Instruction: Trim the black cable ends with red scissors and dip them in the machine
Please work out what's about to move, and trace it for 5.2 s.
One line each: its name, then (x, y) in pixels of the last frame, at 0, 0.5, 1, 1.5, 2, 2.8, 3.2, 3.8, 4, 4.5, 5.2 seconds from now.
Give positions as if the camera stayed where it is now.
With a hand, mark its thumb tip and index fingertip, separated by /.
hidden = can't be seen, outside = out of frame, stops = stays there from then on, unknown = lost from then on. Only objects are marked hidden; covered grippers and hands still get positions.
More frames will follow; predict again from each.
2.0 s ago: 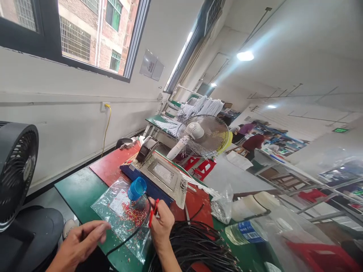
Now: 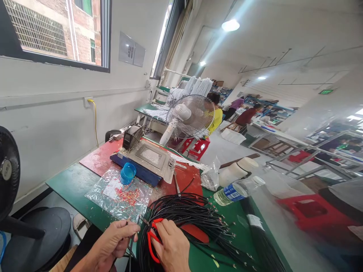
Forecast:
red-handled scissors: (152, 231) (158, 246) (186, 242) (212, 239) (144, 248) (148, 249) (151, 233) (152, 238) (151, 239) stops
black cable: (131, 245) (134, 241) (137, 239) (129, 232) (129, 231) (133, 233) (140, 243) (141, 249) (141, 250) stops
left hand: (139, 224)/(133, 237) (139, 226)/(133, 235) (140, 226)/(138, 232) (135, 221)/(137, 220) (134, 221)/(136, 221) (135, 223)/(136, 225) (137, 230)/(138, 230) (138, 231)/(138, 239) (139, 231)/(139, 240) (138, 231)/(137, 243) (137, 229)/(136, 242)
right hand: (155, 230)/(155, 231) (145, 240)/(143, 244) unknown

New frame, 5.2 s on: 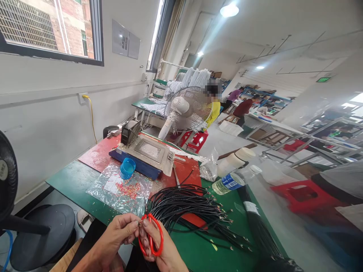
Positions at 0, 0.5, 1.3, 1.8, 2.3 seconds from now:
red-handled scissors: (151, 231) (150, 231) (148, 230) (147, 228) (127, 235)
left hand: (138, 221)/(138, 233) (138, 222)/(138, 232) (136, 221)/(138, 227) (134, 219)/(137, 221) unknown
right hand: (144, 219)/(140, 233) (144, 217)/(140, 233) (143, 215)/(138, 231) (138, 215)/(136, 230) (129, 233)/(123, 225)

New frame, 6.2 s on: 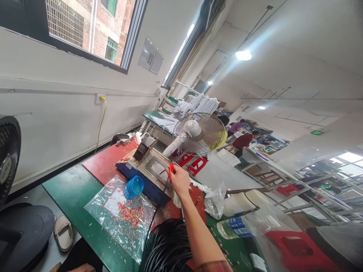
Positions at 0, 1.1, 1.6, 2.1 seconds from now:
red-handled scissors: (171, 171) (169, 181) (151, 192) (150, 217)
black cable: (157, 209) (139, 234) (134, 238) (132, 257)
right hand: (167, 168)/(169, 170) (160, 176)/(160, 177) (146, 189)/(143, 185) (147, 210)/(145, 205)

